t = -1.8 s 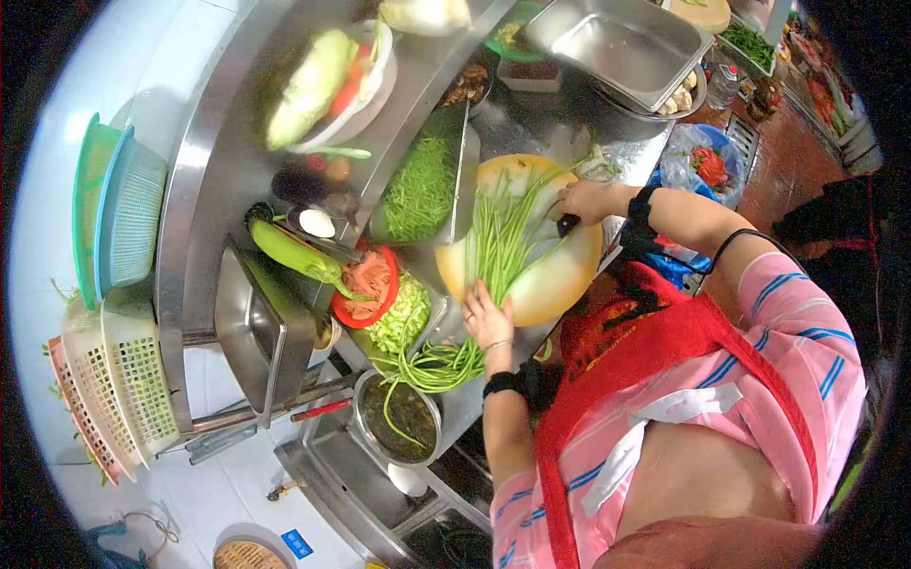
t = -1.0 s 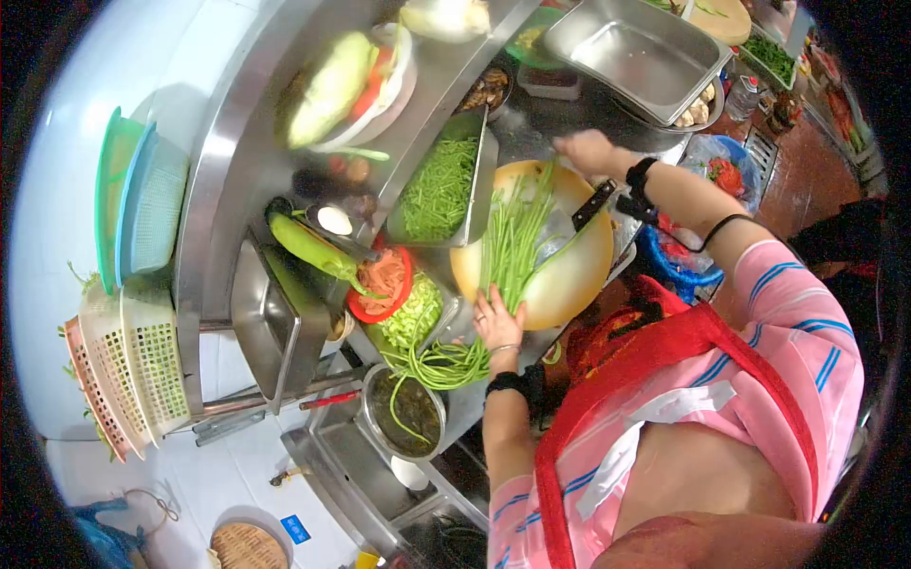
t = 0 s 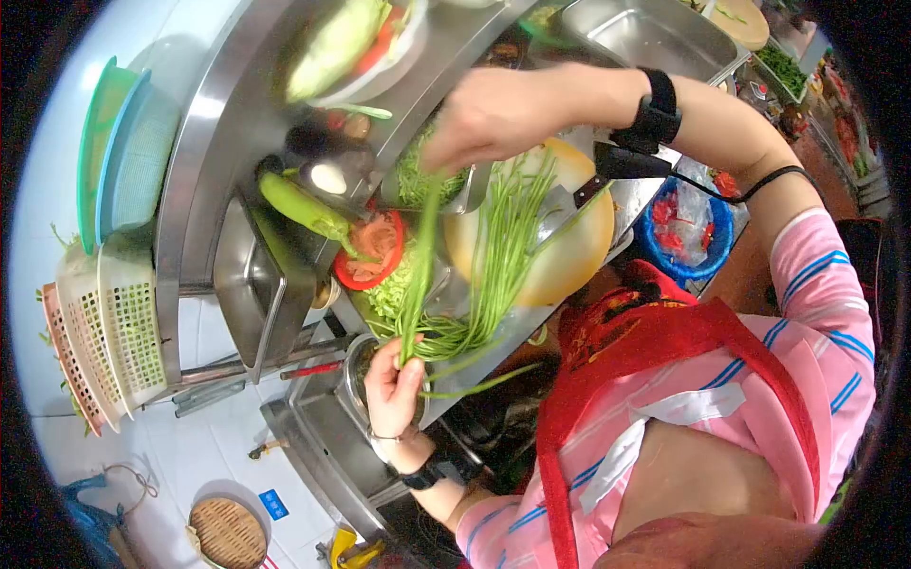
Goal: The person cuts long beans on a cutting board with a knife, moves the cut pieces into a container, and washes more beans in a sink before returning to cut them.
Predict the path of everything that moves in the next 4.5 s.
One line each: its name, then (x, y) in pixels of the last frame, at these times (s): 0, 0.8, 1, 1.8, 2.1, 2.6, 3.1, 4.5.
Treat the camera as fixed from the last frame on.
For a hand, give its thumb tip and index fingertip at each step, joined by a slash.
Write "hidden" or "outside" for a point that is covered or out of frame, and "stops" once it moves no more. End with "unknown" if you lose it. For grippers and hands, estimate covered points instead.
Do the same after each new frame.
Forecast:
cleaver with black handle: (565, 208) (572, 190) (583, 168) (585, 182) (557, 176) (551, 175) (547, 195) (547, 197)
bunch of long green beans: (495, 282) (499, 260) (502, 259) (500, 272) (496, 275) (495, 277) (492, 281) (497, 298)
single long green bean: (413, 306) (544, 236) (550, 235) hidden hidden hidden hidden hidden
left hand: (417, 357)/(410, 338) (522, 280)/(486, 256) (526, 280)/(486, 252) (541, 236)/(511, 215) (540, 237)/(513, 216) (540, 239)/(513, 218) (539, 239)/(513, 218) (549, 247)/(516, 227)
right hand: (457, 177)/(452, 167) (607, 183)/(588, 169) (646, 156)/(631, 141) (628, 210)/(641, 202) (606, 199)/(606, 187) (600, 196)/(602, 187) (594, 221)/(601, 210) (594, 226)/(597, 212)

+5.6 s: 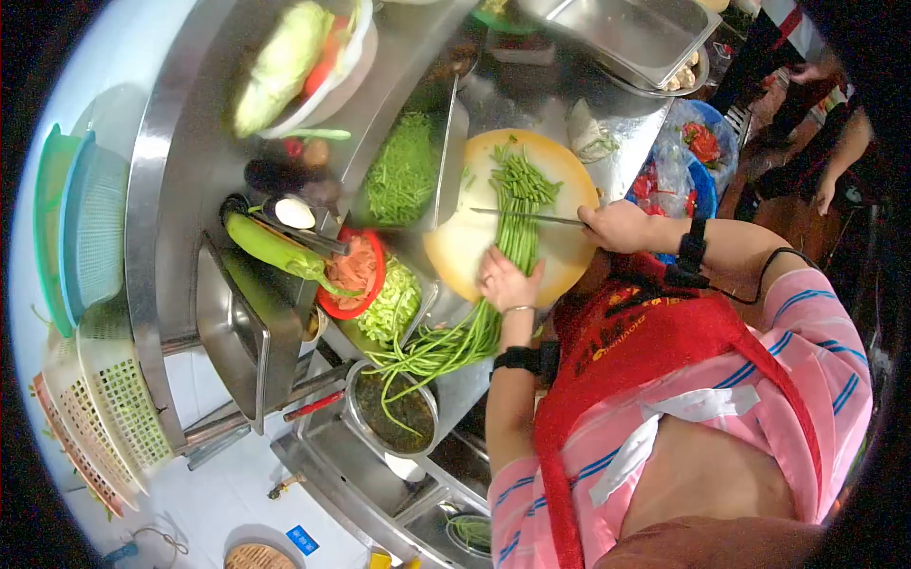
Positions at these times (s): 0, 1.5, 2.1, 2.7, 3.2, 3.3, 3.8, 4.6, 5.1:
cleaver with black handle: (531, 216) (524, 231) (534, 210) (574, 214) (505, 178) (482, 151) (550, 231) (514, 213) (512, 239)
bunch of long green beans: (483, 321) (465, 335) (457, 341) (416, 345) (416, 345) (416, 345) (460, 331) (477, 311) (468, 320)
handful of cut bean pieces: (524, 179) (524, 179) (515, 184) (516, 172) (425, 139) (407, 134) hidden hidden hidden
left hand: (535, 258)/(492, 244) (526, 272)/(484, 261) (494, 269)/(453, 270) (545, 187)/(509, 179) (448, 142)/(420, 132) (413, 144)/(385, 144) (502, 284)/(463, 273) (531, 254)/(502, 241) (525, 281)/(491, 268)
right hand: (592, 232)/(593, 220) (587, 243)/(585, 228) (595, 234)/(591, 218) (605, 241)/(597, 231) (539, 207)/(537, 197) (524, 182)/(523, 173) (612, 238)/(605, 220) (573, 224)/(571, 212) (573, 245)/(568, 234)

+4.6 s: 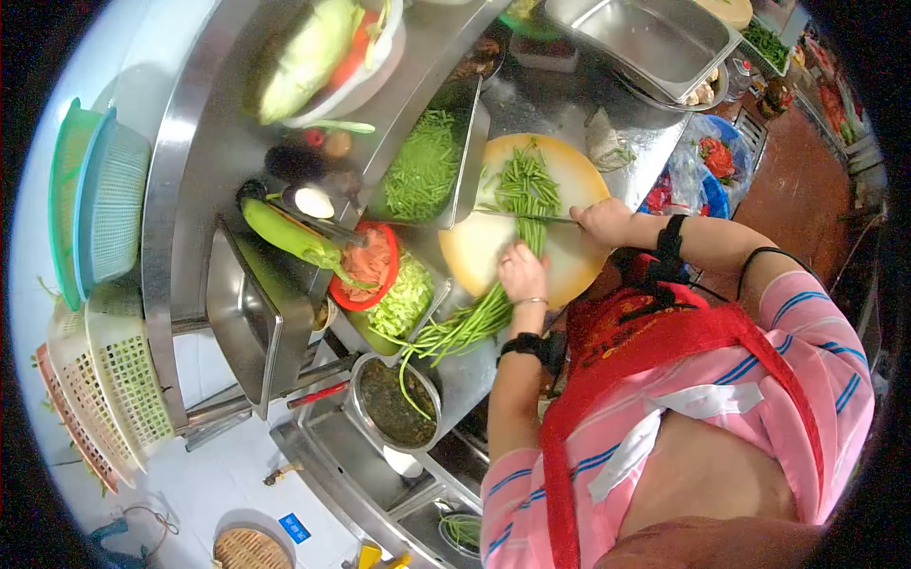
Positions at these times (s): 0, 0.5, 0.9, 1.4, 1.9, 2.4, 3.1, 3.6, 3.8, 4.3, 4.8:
cleaver with black handle: (530, 216) (526, 242) (543, 207) (528, 227) (540, 237) (537, 208) (531, 225) (615, 191) (601, 194) (584, 230) (512, 143)
bunch of long green beans: (488, 310) (478, 318) (493, 307) (486, 314) (480, 321) (486, 313) (477, 315) (486, 273) stops
handful of cut bean pieces: (527, 188) (527, 188) (527, 188) (527, 188) (527, 188) (527, 188) (526, 190) (534, 183) (535, 179) (535, 183) (430, 142)
left hand: (543, 259)/(516, 243) (536, 284)/(504, 270) (546, 255)/(517, 248) (542, 269)/(511, 255) (539, 279)/(501, 267) (542, 260)/(506, 253) (509, 270)/(480, 276) (555, 215)/(512, 195) (564, 207)/(522, 187) (549, 194)/(525, 181) (429, 170)/(410, 168)
right hand: (587, 231)/(586, 219) (585, 252)/(581, 241) (604, 230)/(602, 215) (580, 238)/(579, 225) (603, 247)/(597, 232) (597, 227)/(597, 213) (588, 243)/(584, 227) (648, 230)/(643, 222) (635, 236)/(629, 228) (605, 257)/(599, 248) (557, 180)/(552, 170)

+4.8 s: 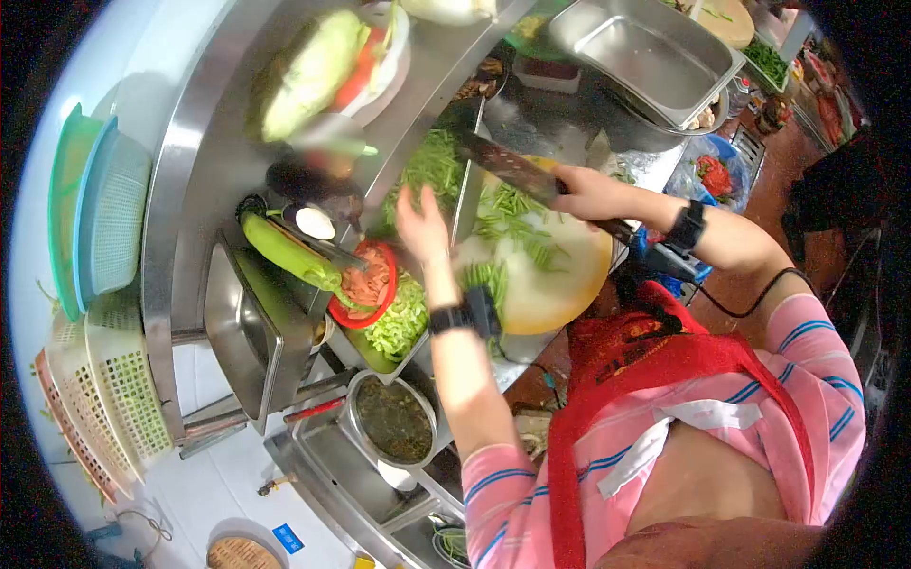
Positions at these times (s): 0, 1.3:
cleaver with black handle: (514, 169) (517, 252)
bunch of long green beans: (485, 294) (482, 324)
left hand: (431, 194)/(412, 191) (535, 282)/(509, 278)
right hand: (558, 208)/(552, 197) (583, 263)/(572, 248)

